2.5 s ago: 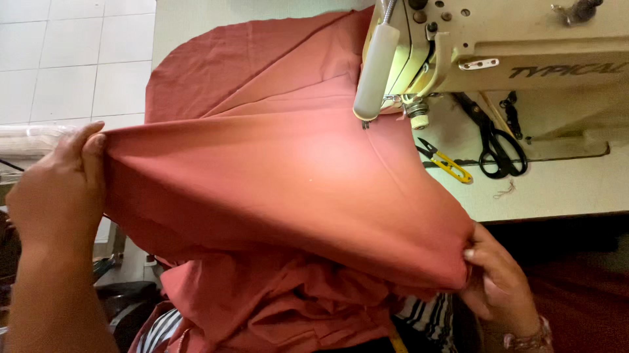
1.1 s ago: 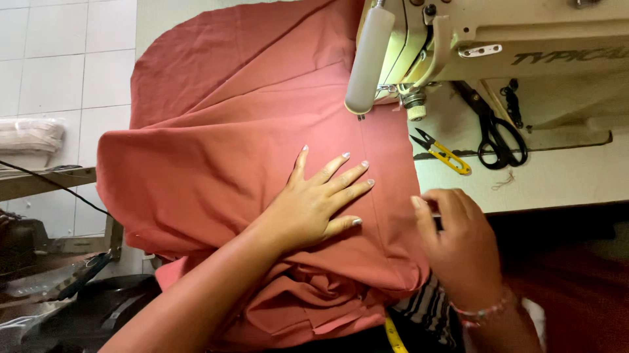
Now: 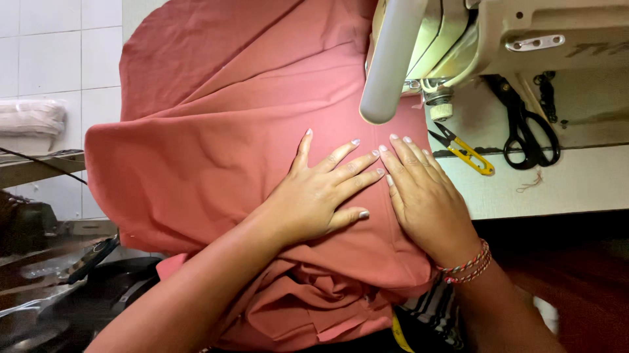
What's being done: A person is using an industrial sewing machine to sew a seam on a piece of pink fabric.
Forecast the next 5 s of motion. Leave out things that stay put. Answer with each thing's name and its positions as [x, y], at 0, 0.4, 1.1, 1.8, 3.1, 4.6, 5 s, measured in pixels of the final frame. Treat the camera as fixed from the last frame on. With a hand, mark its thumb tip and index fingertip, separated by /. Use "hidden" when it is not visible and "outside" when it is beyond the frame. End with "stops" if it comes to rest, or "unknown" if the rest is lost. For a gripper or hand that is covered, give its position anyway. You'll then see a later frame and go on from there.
left hand: [364, 215]/[382, 170] [361, 187]/[377, 145] [320, 70]/[322, 45] [332, 51]/[340, 18] [370, 211]/[385, 168] [217, 198]/[199, 159] [178, 134]/[170, 93]
right hand: [395, 184]/[381, 150] [394, 157]/[379, 124] [391, 145]/[377, 116] [390, 172]/[380, 147] [404, 187]/[386, 157] [369, 228]/[373, 218] [458, 246]/[457, 238]

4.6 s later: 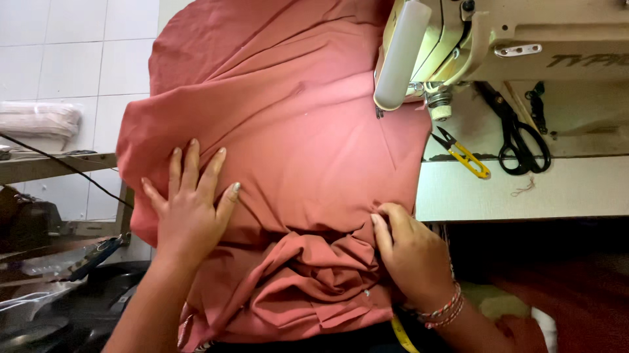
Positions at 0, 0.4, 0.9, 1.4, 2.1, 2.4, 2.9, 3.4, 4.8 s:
left hand: [237, 189]/[222, 153] [206, 129]/[202, 93] [328, 186]/[323, 148] [311, 207]/[312, 167] [371, 211]/[380, 172] [369, 219]/[384, 187] [377, 222]/[393, 184] [371, 211]/[388, 173] [297, 123]/[286, 82]
right hand: [375, 221]/[379, 212] [457, 239]/[456, 233] [409, 237]/[406, 246] [381, 241]/[394, 260] [401, 254]/[401, 251] [440, 210]/[441, 207] [410, 196]/[396, 173] [410, 187]/[393, 164] [410, 219]/[399, 202]

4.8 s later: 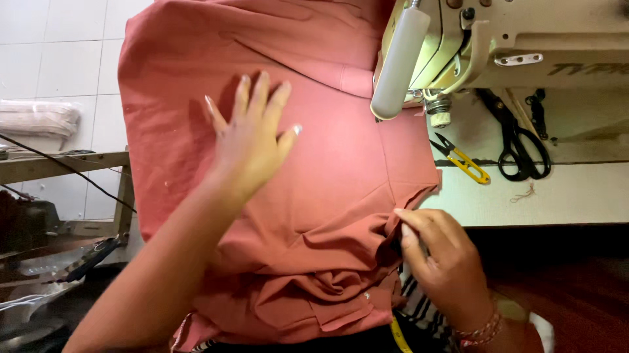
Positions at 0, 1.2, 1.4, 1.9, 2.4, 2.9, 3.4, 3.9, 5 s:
large pink fabric piece: [275, 142] [278, 145] [278, 142] [270, 142] [280, 138] [278, 135] [277, 134] [274, 128] [274, 119]
left hand: [295, 129]/[284, 87] [365, 207]/[369, 175] [369, 215]/[372, 178] [357, 225]/[372, 192] [373, 228]/[387, 200] [376, 230]/[390, 194] [374, 225]/[390, 191] [372, 204]/[385, 178] [369, 163]/[380, 138]
right hand: [408, 228]/[397, 210] [412, 229]/[416, 210] [414, 214]/[416, 195] [361, 241]/[343, 223] [429, 228]/[421, 217] [407, 207]/[393, 186] [403, 208]/[390, 181] [399, 189]/[390, 165] [397, 145]/[386, 125]

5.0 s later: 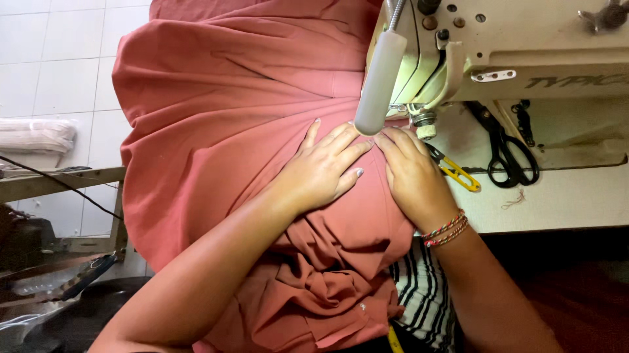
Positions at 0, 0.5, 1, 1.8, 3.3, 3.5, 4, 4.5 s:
large pink fabric piece: [265, 132] [263, 141] [262, 143] [266, 151] [266, 152] [269, 148] [267, 147] [264, 141]
left hand: [359, 173]/[369, 148] [336, 206]/[342, 172] [368, 217]/[371, 180] [345, 222]/[342, 181] [369, 231]/[378, 194] [371, 232]/[381, 193] [374, 230]/[384, 191] [368, 211]/[377, 173]
right hand: [386, 154]/[374, 136] [391, 208]/[385, 184] [371, 167]/[370, 152] [405, 249]/[395, 237] [440, 227]/[448, 224] [388, 197]/[382, 176] [392, 200]/[383, 176] [387, 183]/[378, 162]

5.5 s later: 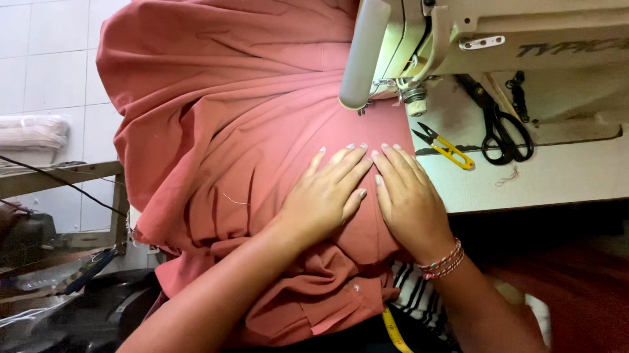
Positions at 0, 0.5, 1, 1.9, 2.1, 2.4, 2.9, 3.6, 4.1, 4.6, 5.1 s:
large pink fabric piece: [255, 127] [253, 124] [250, 116] [255, 109] [253, 109] [250, 111] [248, 109] [245, 93] [245, 87] [232, 85] [228, 87]
left hand: [364, 193]/[371, 161] [359, 192]/[364, 158] [354, 169]/[358, 133] [278, 179]/[285, 145] [320, 171]/[323, 146] [358, 205]/[362, 160] [353, 204]/[365, 171] [347, 167]/[359, 138] [343, 148]/[355, 124] [337, 151]/[353, 137] [336, 150]/[353, 136]
right hand: [377, 178]/[373, 154] [375, 172]/[370, 151] [372, 144]/[365, 127] [382, 187]/[377, 161] [382, 189]/[374, 165] [385, 202]/[373, 178] [384, 199]/[367, 175] [380, 160]/[366, 142] [375, 143]/[365, 127] [354, 176]/[372, 173] [374, 177]/[379, 179]

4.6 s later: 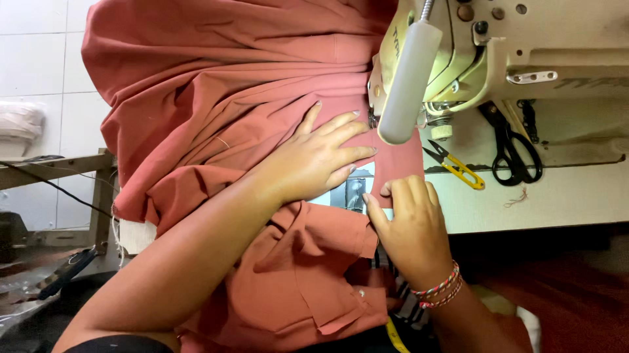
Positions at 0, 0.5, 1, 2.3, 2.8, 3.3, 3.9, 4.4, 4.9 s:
large pink fabric piece: [246, 98] [241, 100] [242, 98] [252, 90] [248, 86] [253, 104] [246, 134] stops
crumpled pink fabric piece: [295, 279] [295, 279] [295, 279] [295, 279] [295, 279] [295, 279] [301, 344] [299, 322] [306, 319]
left hand: [350, 169]/[368, 155] [349, 168]/[367, 154] [344, 183]/[370, 170] [354, 160]/[366, 141] [355, 159]/[368, 138] [302, 210]/[298, 172] [318, 338]/[317, 326] [325, 300]/[310, 268] [337, 298]/[316, 310]
right hand: [367, 197]/[388, 195] [388, 198]/[394, 201] [384, 202]/[381, 192] [393, 173]/[376, 160] [396, 160]/[375, 142] [402, 172]/[388, 156] [356, 284]/[358, 248] [345, 282]/[345, 272] [380, 266]/[375, 274]

